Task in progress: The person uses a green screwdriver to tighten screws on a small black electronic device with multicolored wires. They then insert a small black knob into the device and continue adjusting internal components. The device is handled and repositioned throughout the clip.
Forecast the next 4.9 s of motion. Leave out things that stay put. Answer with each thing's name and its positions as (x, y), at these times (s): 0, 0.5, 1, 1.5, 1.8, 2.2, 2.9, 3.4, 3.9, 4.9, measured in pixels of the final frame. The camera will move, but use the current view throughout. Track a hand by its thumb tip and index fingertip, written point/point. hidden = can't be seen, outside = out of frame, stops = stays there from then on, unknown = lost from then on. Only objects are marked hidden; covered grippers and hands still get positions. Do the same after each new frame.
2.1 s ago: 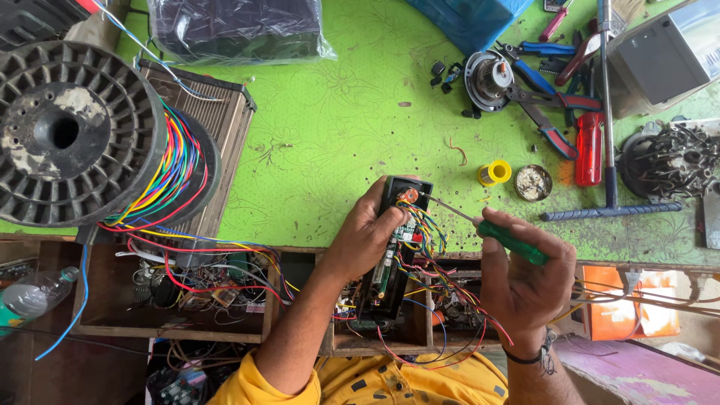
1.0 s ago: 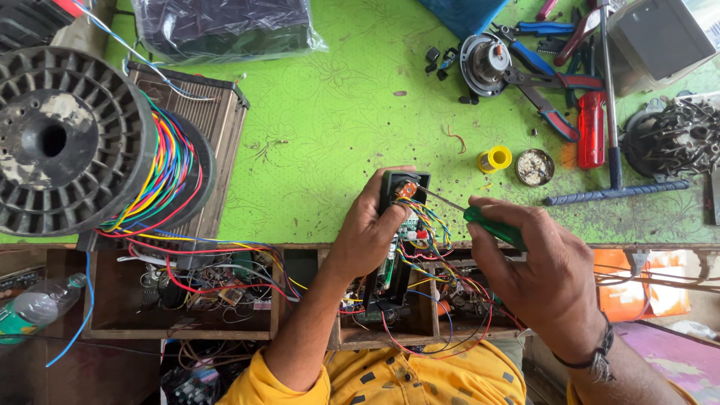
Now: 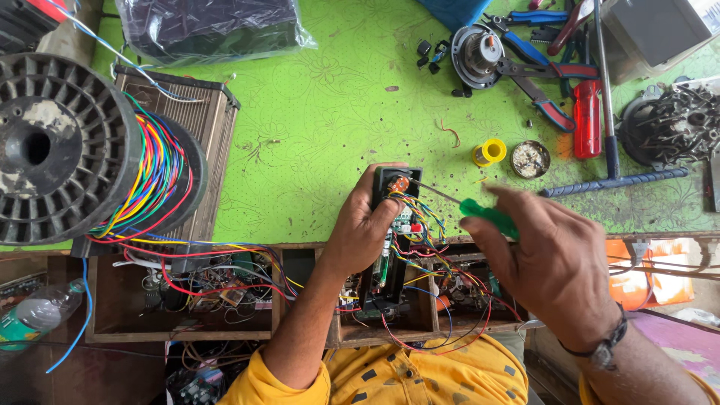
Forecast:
green-handled screwdriver: (471, 208) (469, 198) (463, 202) (470, 196) (470, 195) (463, 204) (470, 203) (473, 201) (457, 69) (517, 167)
black electronic device with multicolored wires: (389, 237) (388, 236) (388, 233) (391, 234) (392, 233) (392, 231) (389, 235) (390, 230) (392, 207) (391, 196)
left hand: (395, 202)/(404, 175) (395, 197)/(401, 174) (394, 194)/(399, 171) (396, 191)/(400, 170) (398, 189)/(402, 169) (397, 189)/(401, 168) (398, 189)/(404, 168) (399, 191)/(405, 173) (385, 159)/(397, 145) (420, 30)/(411, 30)
right hand: (474, 227)/(505, 203) (481, 217)/(508, 199) (474, 214)/(503, 213) (480, 210)/(506, 193) (477, 211)/(506, 196) (475, 212)/(502, 212) (480, 202)/(503, 213) (491, 202)/(504, 212) (449, 74)/(459, 60) (520, 181)/(530, 170)

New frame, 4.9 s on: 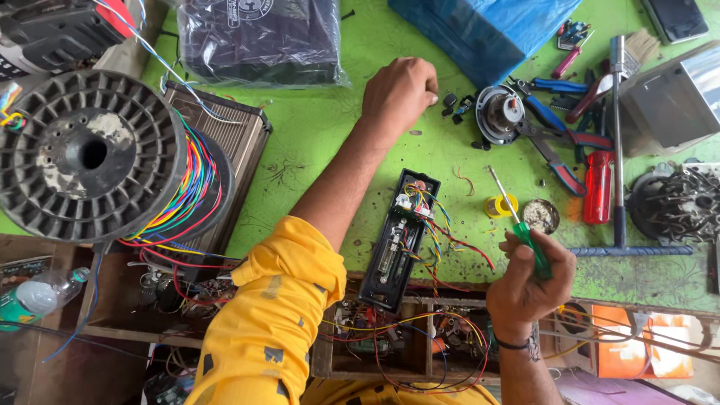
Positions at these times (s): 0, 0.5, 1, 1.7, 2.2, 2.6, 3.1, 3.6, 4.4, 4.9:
green-handled screwdriver: (522, 231) (538, 205) (508, 238) (505, 238) (508, 240) (560, 231) (550, 233) (575, 258) (532, 375) (502, 393)
black electronic device with multicolored wires: (399, 240) (399, 240) (399, 240) (399, 240) (399, 240) (399, 240) (412, 237) (403, 239) (378, 344) (389, 368)
left hand: (442, 92)/(434, 91) (434, 87)/(438, 66) (424, 141)/(442, 125) (422, 152)/(440, 153) (436, 172)/(444, 174) (430, 148)/(433, 143) (426, 233)/(386, 202) (397, 233)/(383, 200) (405, 378)/(373, 263) (390, 371)/(396, 288)
right hand: (524, 245)/(535, 235) (549, 218)/(552, 206) (517, 258)/(533, 238) (510, 261)/(530, 241) (508, 258)/(526, 249) (570, 262)/(572, 239) (559, 250)/(560, 238) (590, 277)/(588, 271) (543, 389)/(548, 367) outside/(516, 383)

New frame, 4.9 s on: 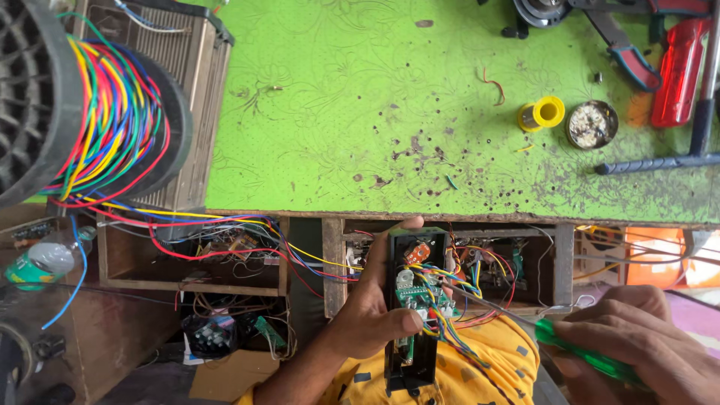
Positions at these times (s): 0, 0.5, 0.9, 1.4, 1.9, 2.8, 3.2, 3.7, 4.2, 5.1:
green-handled screwdriver: (547, 332) (498, 336) (496, 335) (530, 282) (503, 242) (483, 222) (478, 213) (500, 202) (500, 208) (522, 153)
black electronic device with multicolored wires: (414, 308) (416, 309) (415, 307) (416, 232) (422, 189) (424, 187) (419, 192) (406, 216) (405, 223) (412, 171)
left hand: (414, 317)/(416, 222) (413, 332)/(409, 231) (413, 331)/(404, 230) (401, 253)/(400, 154) (411, 219)/(402, 134) (408, 218)/(400, 132) (422, 238)/(399, 126) (434, 230)/(420, 120) (429, 231)/(421, 119) (434, 174)/(430, 60)
right hand: (552, 350)/(566, 321) (504, 360)/(516, 326) (501, 363)/(511, 330) (526, 308)/(549, 278) (497, 275)/(520, 232) (480, 266)/(492, 218) (479, 265)/(480, 211) (500, 226)/(513, 190) (520, 242)/(514, 206) (553, 181)/(592, 149)

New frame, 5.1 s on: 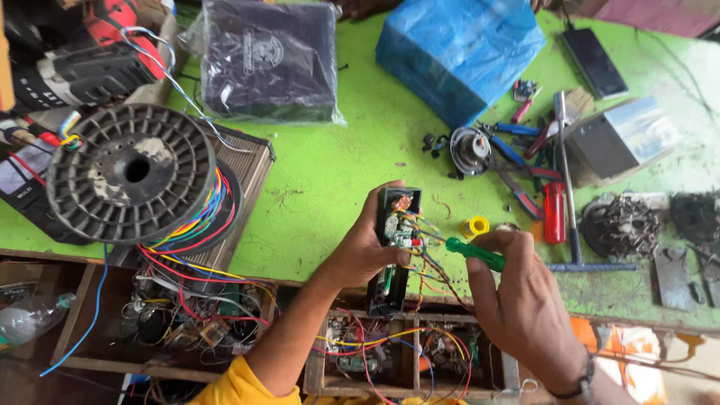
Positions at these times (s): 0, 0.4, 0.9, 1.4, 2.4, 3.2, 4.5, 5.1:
green-handled screwdriver: (457, 246) (447, 235) (444, 247) (440, 252) (441, 257) (433, 249) (426, 267) (429, 269)
black electronic device with multicolored wires: (394, 250) (394, 249) (389, 252) (390, 267) (388, 268) (387, 271) (387, 280) (390, 283)
left hand: (405, 258)/(403, 189) (399, 247)/(405, 185) (394, 263)/(403, 191) (387, 220)/(402, 206) (385, 218)/(402, 207) (391, 229)/(401, 210) (397, 233)/(400, 221) (401, 240)/(403, 225)
right hand: (474, 263)/(493, 247) (460, 243)/(488, 238) (452, 264)/(472, 250) (441, 261)/(476, 263) (448, 265)/(476, 261) (440, 266)/(464, 254) (430, 294)/(446, 272) (429, 294)/(450, 278)

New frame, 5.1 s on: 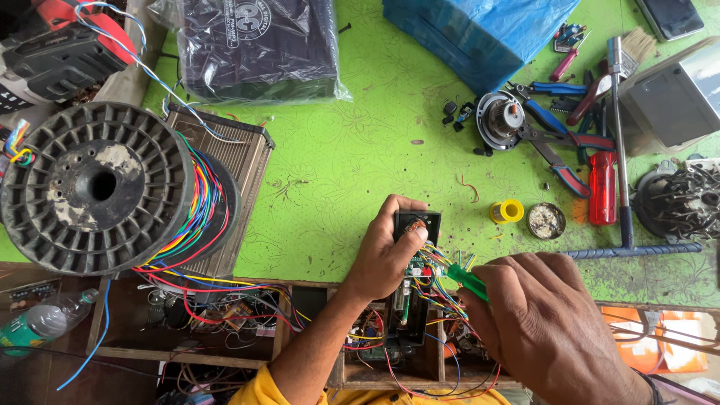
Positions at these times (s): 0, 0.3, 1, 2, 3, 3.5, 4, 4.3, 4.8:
green-handled screwdriver: (458, 273) (454, 278) (454, 283) (609, 269) (529, 261) (523, 253) (525, 253) (529, 252) (590, 243)
black electronic device with multicolored wires: (412, 277) (412, 278) (412, 282) (410, 281) (415, 249) stops
left hand: (423, 231)/(425, 214) (421, 229)/(426, 216) (417, 231)/(424, 218) (414, 220)/(426, 212) (442, 169)/(426, 152) (450, 122)/(436, 120) (447, 122)/(441, 118) (450, 121)/(447, 111) (450, 111)/(449, 91)
right hand: (459, 302)/(484, 285) (452, 308)/(490, 303) (456, 312)/(493, 300) (612, 297)/(653, 288) (547, 279)/(563, 268) (544, 270)/(551, 258) (545, 268)/(553, 257) (552, 267)/(558, 256) (609, 263)/(614, 250)

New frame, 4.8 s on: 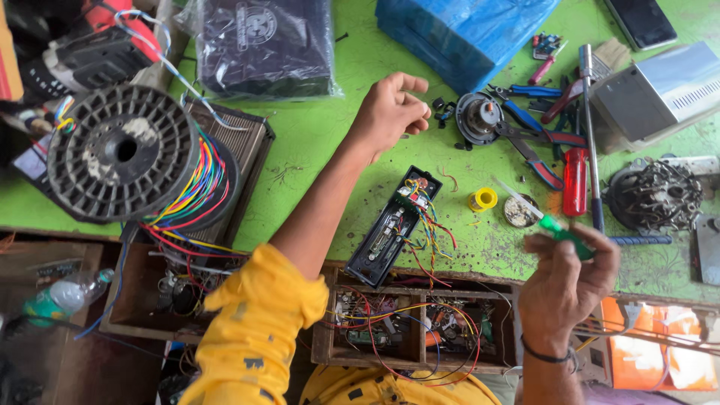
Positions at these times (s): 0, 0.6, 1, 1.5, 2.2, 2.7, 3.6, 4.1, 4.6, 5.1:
green-handled screwdriver: (549, 224) (471, 201) (476, 203) (500, 204) (493, 240) (455, 235) (454, 227) stops
black electronic device with multicolored wires: (394, 227) (394, 227) (394, 227) (394, 227) (378, 218) stops
left hand: (428, 107)/(429, 90) (403, 150)/(410, 151) (412, 160)/(414, 167) (389, 153)/(387, 146) (373, 237)/(378, 196) (371, 241)/(379, 200) (369, 234)/(378, 203) (373, 231)/(380, 204) stops
right hand: (565, 241)/(570, 230) (477, 216)/(493, 202) (489, 218)/(493, 203) (512, 218)/(521, 204) (498, 261)/(512, 238) (459, 258)/(467, 232) (457, 244)/(484, 236) (453, 239)/(482, 241) (452, 237)/(478, 227) (455, 233)/(486, 240)

